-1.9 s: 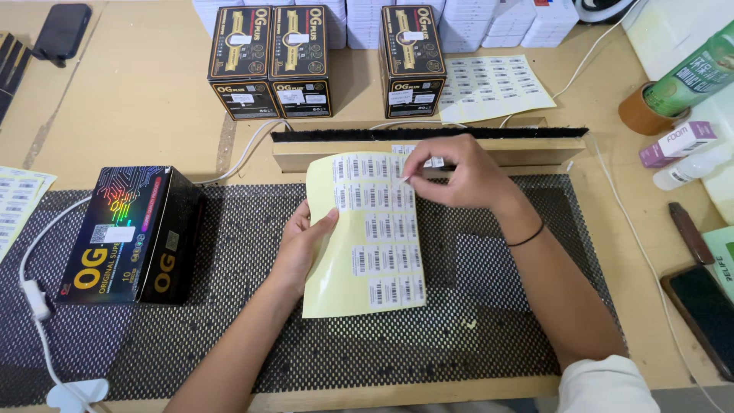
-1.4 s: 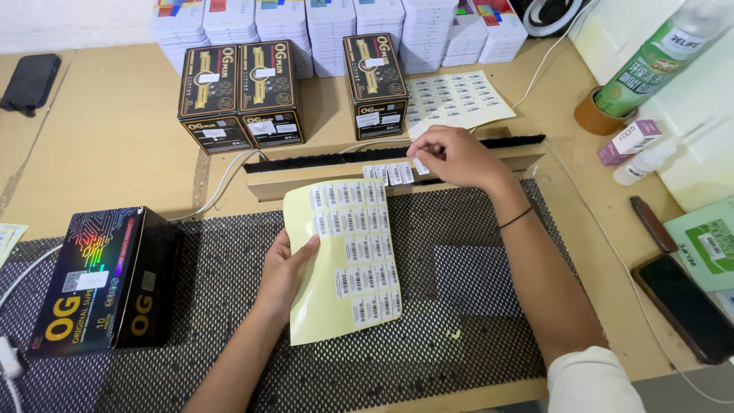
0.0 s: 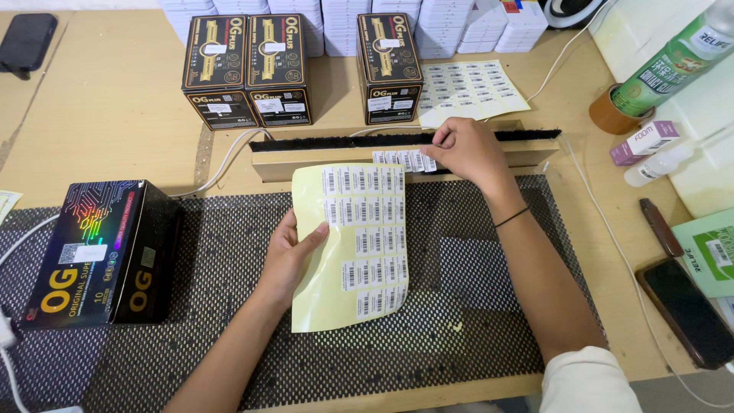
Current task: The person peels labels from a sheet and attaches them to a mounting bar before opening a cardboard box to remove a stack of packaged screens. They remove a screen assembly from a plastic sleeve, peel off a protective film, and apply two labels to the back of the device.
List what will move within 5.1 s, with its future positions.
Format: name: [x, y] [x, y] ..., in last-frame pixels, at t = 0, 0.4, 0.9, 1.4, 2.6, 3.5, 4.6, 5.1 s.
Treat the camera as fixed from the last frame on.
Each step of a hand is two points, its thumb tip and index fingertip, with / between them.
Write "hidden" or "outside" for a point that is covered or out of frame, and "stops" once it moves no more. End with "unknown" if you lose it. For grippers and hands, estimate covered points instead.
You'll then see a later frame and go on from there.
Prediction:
yellow barcode label sheet: [350, 245] [350, 247] [347, 243] [341, 233] stops
small white barcode label: [349, 274] [349, 276] [347, 273] [341, 262] [353, 241] [445, 158] stops
small white barcode label: [333, 211] [332, 212] [329, 211] [316, 201] [312, 188] [321, 195] stops
small white barcode label: [329, 181] [331, 182] [327, 178] [309, 171] [308, 161] [318, 168] stops
small white barcode label: [345, 179] [346, 181] [343, 177] [325, 167] [324, 156] [333, 164] stops
small white barcode label: [347, 211] [348, 211] [345, 210] [332, 198] [328, 184] [337, 192] stops
left hand: [332, 221]/[323, 208] [332, 221]/[323, 208] [330, 221]/[319, 204] [315, 217]/[305, 201] [311, 225]/[306, 195] [323, 229]/[312, 199] stops
right hand: [428, 153]/[435, 145] [433, 153]/[444, 145] [436, 154]/[447, 146] [380, 185]/[379, 175] [360, 232]/[361, 235] [444, 150]/[441, 140] [439, 152]/[449, 141] [440, 148]/[453, 140]

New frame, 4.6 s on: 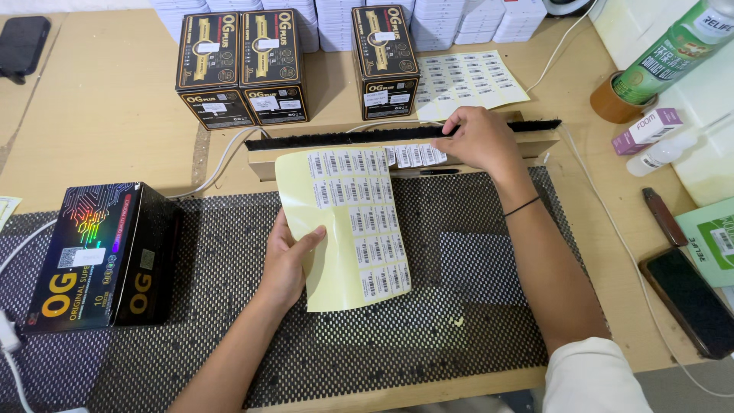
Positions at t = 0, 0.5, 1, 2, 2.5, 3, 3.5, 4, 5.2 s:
yellow barcode label sheet: [344, 228] [342, 228] [343, 225] [378, 269] [372, 279] [371, 281] [364, 266] stops
small white barcode label: [322, 194] [320, 194] [321, 196] [353, 247] [348, 252] [344, 255] [390, 210] [461, 150] [455, 150]
small white barcode label: [317, 165] [314, 164] [318, 162] [351, 216] [346, 216] [344, 223] [331, 205] stops
small white barcode label: [330, 164] [329, 161] [333, 159] hidden hidden hidden [347, 201] stops
small white barcode label: [337, 192] [336, 191] [341, 192] hidden hidden hidden [352, 233] stops
left hand: [324, 226]/[313, 200] [324, 227]/[311, 201] [328, 222]/[315, 200] [329, 242]/[345, 228] [342, 236]/[343, 206] [332, 237]/[332, 212] [316, 226]/[312, 208] stops
right hand: [436, 146]/[446, 135] [437, 142]/[450, 133] [440, 145]/[447, 136] [362, 243]/[349, 235] [350, 242]/[338, 241] [346, 246]/[345, 245] [399, 201]/[395, 202] [452, 144]/[448, 139] [451, 143]/[455, 131]

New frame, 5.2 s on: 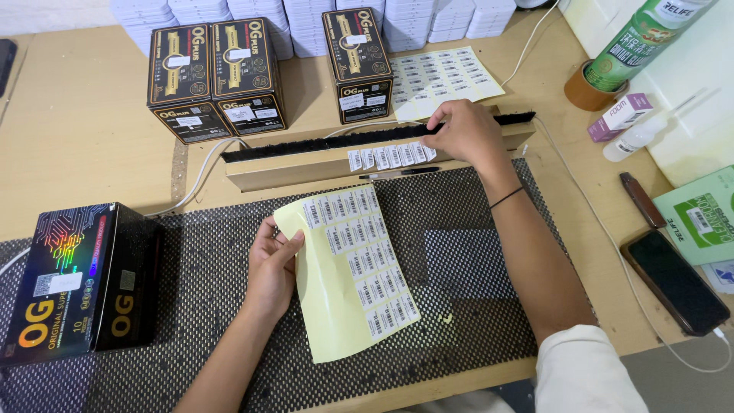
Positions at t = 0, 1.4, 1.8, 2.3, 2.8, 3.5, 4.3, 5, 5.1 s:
yellow barcode label sheet: [347, 271] [344, 270] [345, 273] [348, 287] [348, 294] [348, 297] [338, 302] stops
small white barcode label: [312, 213] [309, 216] [312, 219] [322, 237] [318, 246] stops
small white barcode label: [335, 240] [333, 242] [336, 245] [340, 257] hidden hidden hidden hidden hidden
left hand: [300, 234]/[291, 218] [297, 231]/[291, 219] [299, 230]/[295, 220] [307, 230]/[315, 227] [312, 233]/[324, 235] [309, 229]/[324, 237] [316, 236]/[325, 243] [309, 231]/[324, 244] [306, 231]/[322, 242]
right hand: [427, 142]/[431, 130] [442, 134]/[443, 129] [348, 190]/[346, 176] [326, 230]/[318, 217] [325, 235]/[319, 239] [327, 237]/[320, 240] [323, 244]/[323, 245] [327, 242]/[318, 246] [326, 240]/[317, 244]

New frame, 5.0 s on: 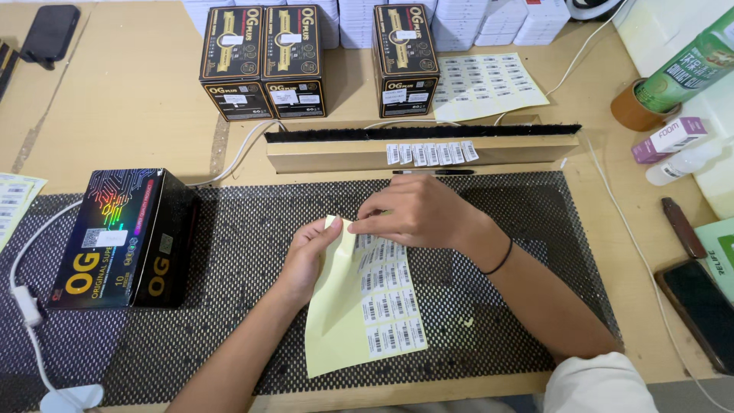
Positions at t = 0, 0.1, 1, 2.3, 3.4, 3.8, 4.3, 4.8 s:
small white barcode label: [358, 237] [357, 237] [449, 144] [480, 153] stops
small white barcode label: hidden hidden [362, 222] [365, 221] [361, 221] [359, 225] [363, 231] [396, 202]
left hand: [345, 218]/[356, 233] [341, 217]/[355, 230] [330, 208]/[340, 221] [329, 208]/[336, 223] [321, 205]/[332, 215] [347, 225]/[341, 206] [351, 224]/[345, 220] [327, 215]/[324, 212]
right hand: [364, 229]/[354, 232] [362, 227]/[353, 231] [453, 135]/[449, 131] [481, 144]/[501, 134] [372, 214]/[364, 198] [362, 221]/[357, 218] [361, 227]/[361, 226] [404, 203]/[402, 203]

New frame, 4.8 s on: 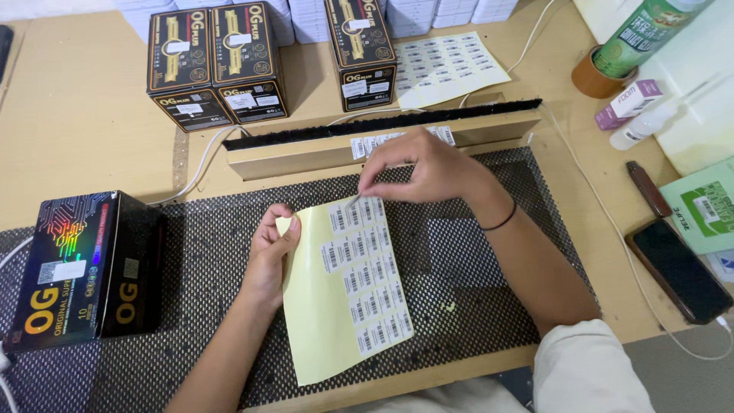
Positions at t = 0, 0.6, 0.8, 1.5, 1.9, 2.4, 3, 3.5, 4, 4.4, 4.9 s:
yellow barcode label sheet: [344, 287] [346, 284] [346, 285] [347, 285] [347, 284] [346, 286] [345, 285] [339, 276] [333, 281] [333, 279] [332, 275]
small white barcode label: [354, 200] [462, 132] stops
small white barcode label: [330, 256] [335, 258] [336, 257] [336, 258] [335, 258] [334, 259] [334, 258] [325, 251] [322, 254] [327, 249] [337, 242]
right hand: [367, 198]/[365, 199] [456, 124]/[458, 114] [454, 130]/[458, 115] [455, 127]/[462, 112] [456, 126]/[465, 114] [457, 127]/[467, 113] [456, 133]/[467, 122] [354, 189]/[346, 178] [313, 258]/[311, 246] [319, 250]/[323, 241] [332, 247]/[337, 243]

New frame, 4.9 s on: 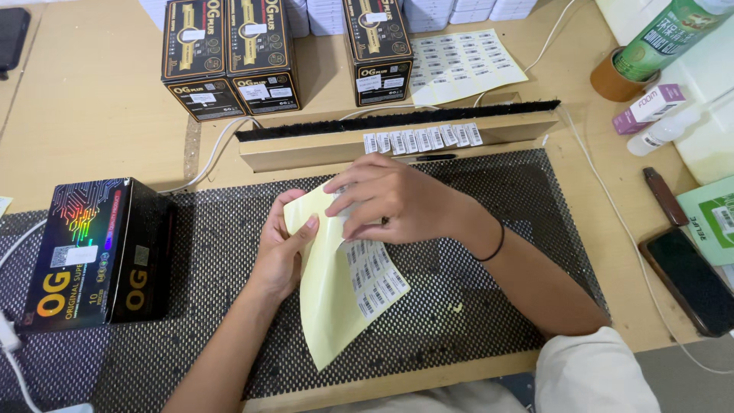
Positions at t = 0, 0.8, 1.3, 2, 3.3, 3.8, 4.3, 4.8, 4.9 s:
yellow barcode label sheet: [338, 271] [340, 257] [344, 258] [341, 261] [361, 170] [349, 200] [375, 209] [372, 235] [373, 236]
small white barcode label: [347, 239] [485, 135] [488, 131] [487, 132] hidden [483, 133] stops
left hand: [316, 218]/[306, 196] [315, 220]/[302, 198] [316, 220]/[303, 199] [320, 222]/[304, 199] [271, 196]/[294, 192] [309, 215]/[307, 207] [312, 212]/[313, 210] [326, 233]/[312, 205] [333, 241]/[320, 213]
right hand: [342, 243]/[346, 239] [483, 122]/[479, 125] [482, 123]/[486, 109] [477, 126]/[501, 106] [419, 96]/[423, 88] [416, 184]/[406, 176] [444, 199]/[447, 207] [432, 225]/[441, 224] [432, 225]/[441, 226]

